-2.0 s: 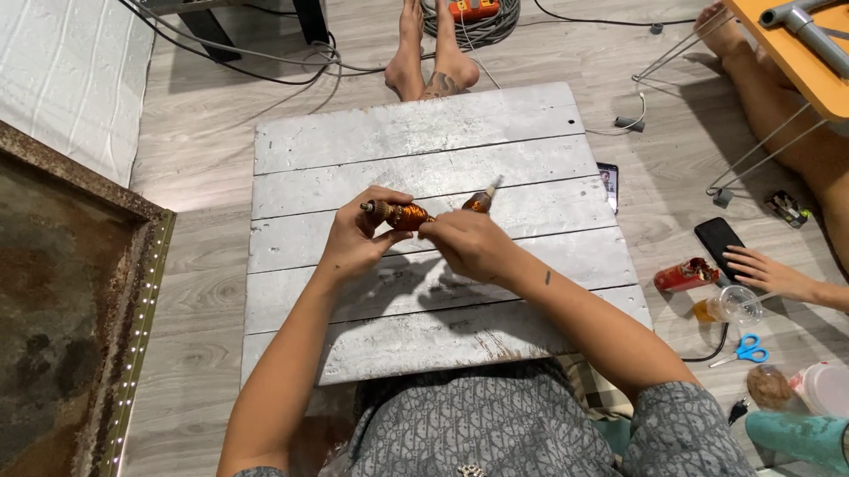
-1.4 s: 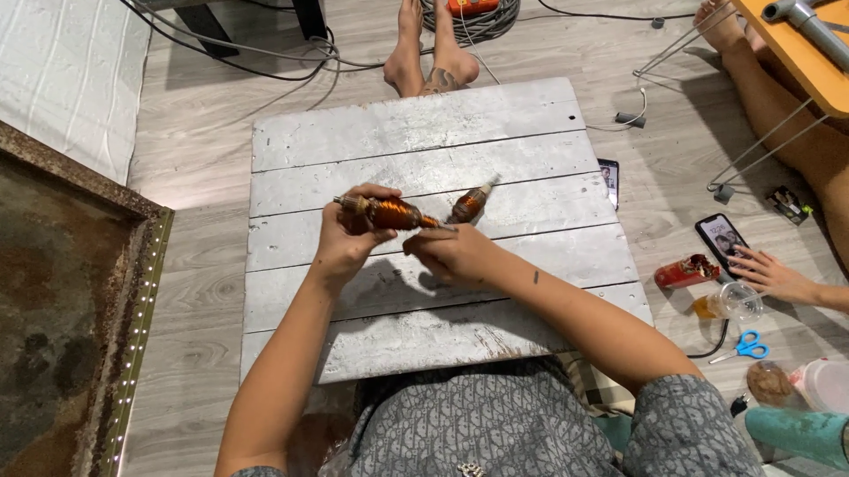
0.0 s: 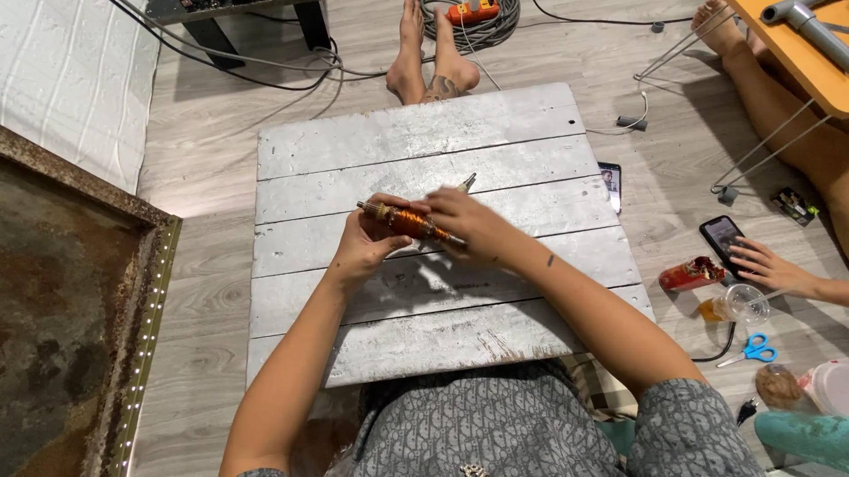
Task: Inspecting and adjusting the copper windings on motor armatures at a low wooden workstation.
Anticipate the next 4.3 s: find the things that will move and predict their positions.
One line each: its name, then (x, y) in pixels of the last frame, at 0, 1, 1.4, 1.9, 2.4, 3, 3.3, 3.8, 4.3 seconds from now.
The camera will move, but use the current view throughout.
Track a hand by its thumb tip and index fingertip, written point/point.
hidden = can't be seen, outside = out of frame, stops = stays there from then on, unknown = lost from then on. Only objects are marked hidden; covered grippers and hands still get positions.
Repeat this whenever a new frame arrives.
large copper-wound motor armature: (409, 224) (376, 194) (360, 185) (311, 169) (278, 163) (283, 165) (262, 164) (151, 154) (137, 164)
small dark copper-wound motor armature: (458, 193) (450, 196) (463, 199) (485, 219) (480, 212) (481, 208) (488, 199) (521, 185) (551, 147)
left hand: (418, 242)/(412, 205) (384, 204)/(373, 176) (366, 194)/(351, 167) (320, 175)/(298, 156) (281, 169)/(259, 152) (285, 170)/(264, 154) (266, 168)/(246, 155) (154, 159)/(127, 158) (134, 173)/(141, 185)
right hand: (436, 237)/(421, 219) (458, 204)/(457, 186) (477, 194)/(465, 193) (486, 224)/(491, 218) (475, 218)/(487, 206) (476, 228)/(472, 192) (486, 215)/(482, 173) (522, 196)/(515, 170) (547, 131)/(533, 126)

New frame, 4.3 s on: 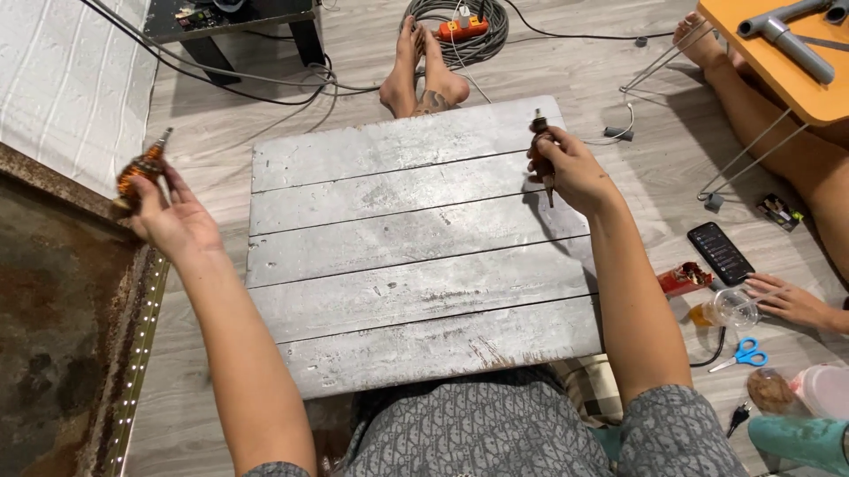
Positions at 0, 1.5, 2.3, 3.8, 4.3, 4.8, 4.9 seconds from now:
large copper-wound motor armature: (142, 174) (365, 174) (416, 219) (416, 229) (407, 233) (401, 214) (410, 229)
left hand: (139, 182)/(146, 194) (375, 182)/(356, 161) (427, 239)/(421, 203) (427, 247)/(421, 210) (411, 253)/(409, 219) (409, 235)/(406, 201) (412, 251)/(413, 216)
right hand: (540, 141)/(527, 137) (410, 214)/(402, 188) (452, 190)/(445, 197) (447, 228)/(423, 214) (448, 202)/(431, 206) (437, 229)/(425, 230) (449, 211)/(434, 212)

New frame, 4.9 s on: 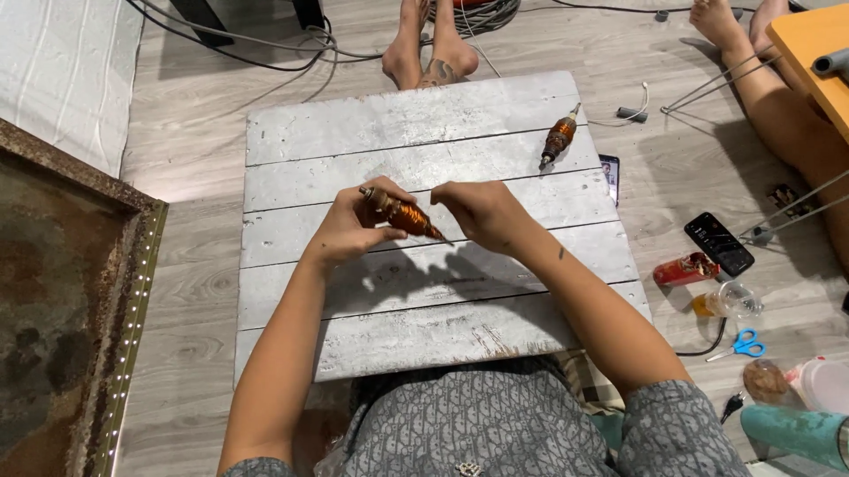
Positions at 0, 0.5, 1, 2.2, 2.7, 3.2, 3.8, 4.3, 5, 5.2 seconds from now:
large copper-wound motor armature: (405, 215) (389, 198) (394, 221) (385, 204) (353, 166) (386, 185) (412, 221) (382, 197) (323, 163) (337, 164)
left hand: (408, 238)/(408, 200) (398, 214)/(390, 189) (390, 241)/(390, 203) (384, 222)/(395, 189) (366, 173)/(349, 151) (407, 197)/(390, 170) (418, 239)/(417, 207) (377, 211)/(382, 176) (308, 171)/(313, 145) (324, 173)/(327, 145)
right hand: (447, 195)/(431, 196) (418, 223)/(417, 230) (428, 211)/(422, 222) (461, 169)/(448, 182) (433, 202)/(425, 199) (426, 217)/(413, 216) (442, 193)/(431, 198) (423, 196)/(415, 212) (423, 194)/(418, 203) (423, 198)/(415, 180)

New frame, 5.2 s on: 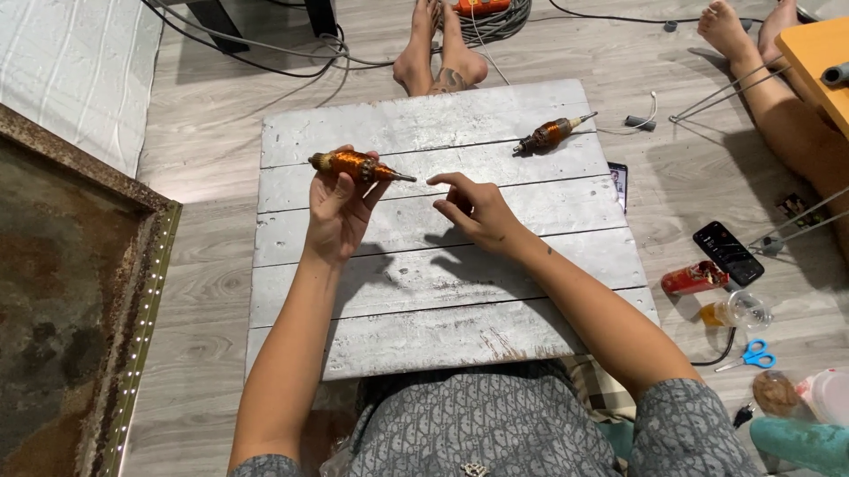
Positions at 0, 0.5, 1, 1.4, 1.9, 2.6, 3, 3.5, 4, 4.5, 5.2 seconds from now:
large copper-wound motor armature: (356, 166) (371, 177) (374, 178) (377, 180) (378, 180) (226, 145) (284, 148) (380, 171) (356, 163) (401, 181) (433, 224)
left hand: (343, 173)/(346, 147) (361, 184)/(363, 156) (366, 184)/(365, 158) (369, 185)/(369, 159) (372, 187)/(372, 158) (206, 156)/(223, 147) (277, 151)/(269, 140) (381, 176)/(370, 158) (361, 166)/(348, 153) (415, 186)/(394, 166) (439, 246)/(436, 209)
right hand: (437, 200)/(430, 183) (440, 204)/(435, 203) (449, 201)/(440, 208) (450, 199)/(435, 194) (451, 209)/(426, 174) (465, 157)/(456, 173) (451, 219)/(452, 147) (436, 203)/(460, 141) (441, 216)/(456, 200) (417, 229)/(415, 230) (466, 185)/(455, 190)

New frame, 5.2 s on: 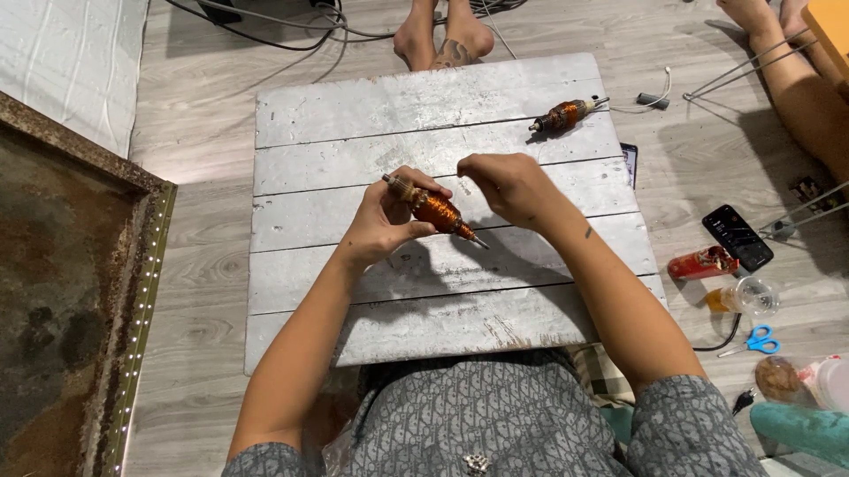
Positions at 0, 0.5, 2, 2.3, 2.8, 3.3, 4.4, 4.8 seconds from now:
large copper-wound motor armature: (434, 209) (405, 176) (406, 222) (401, 169) (403, 176) (418, 201) (415, 177) (419, 190)
left hand: (440, 232)/(437, 193) (421, 197)/(411, 160) (399, 241)/(404, 199) (417, 187)/(401, 152) (417, 199)/(395, 164) (423, 227)/(410, 181) (430, 191)/(405, 165) (430, 206)/(420, 178)
right hand: (469, 167)/(457, 172) (448, 198)/(425, 195) (462, 187)/(446, 189) (426, 236)/(407, 244) (423, 227)/(413, 230) (443, 212)/(445, 208) (429, 211)/(437, 211) (444, 191)/(448, 196)

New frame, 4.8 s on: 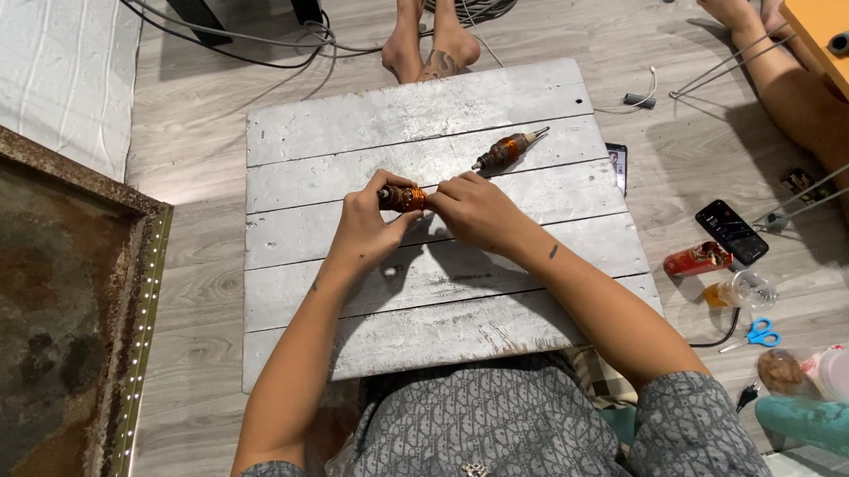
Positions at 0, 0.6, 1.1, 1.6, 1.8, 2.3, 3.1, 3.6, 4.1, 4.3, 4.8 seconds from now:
large copper-wound motor armature: (407, 199) (421, 207) (415, 184) (429, 165) (427, 170) (418, 188) (400, 181) (383, 170) (374, 160) (377, 162) (365, 155)
small dark copper-wound motor armature: (507, 151) (507, 151) (507, 151) (507, 151) (507, 151) (507, 151) (474, 184) (478, 163) (472, 152) (475, 152) (481, 138)
left hand: (419, 215)/(408, 187) (430, 224)/(418, 194) (428, 196)/(408, 164) (398, 174)/(420, 144) (398, 180)/(420, 153) (431, 207)/(423, 173) (420, 193)/(407, 161) (396, 177)/(385, 155) (384, 170)/(373, 150) (389, 171)/(376, 149) (377, 163)/(361, 138)
right hand: (433, 199)/(437, 204) (444, 189)/(447, 191) (429, 203)/(448, 217) (441, 173)/(452, 210) (438, 179)/(452, 214) (430, 194)/(450, 214) (465, 200)/(447, 154) (477, 180)/(471, 140) (465, 164)/(477, 131) (467, 161)/(481, 130) (481, 149)/(480, 123)

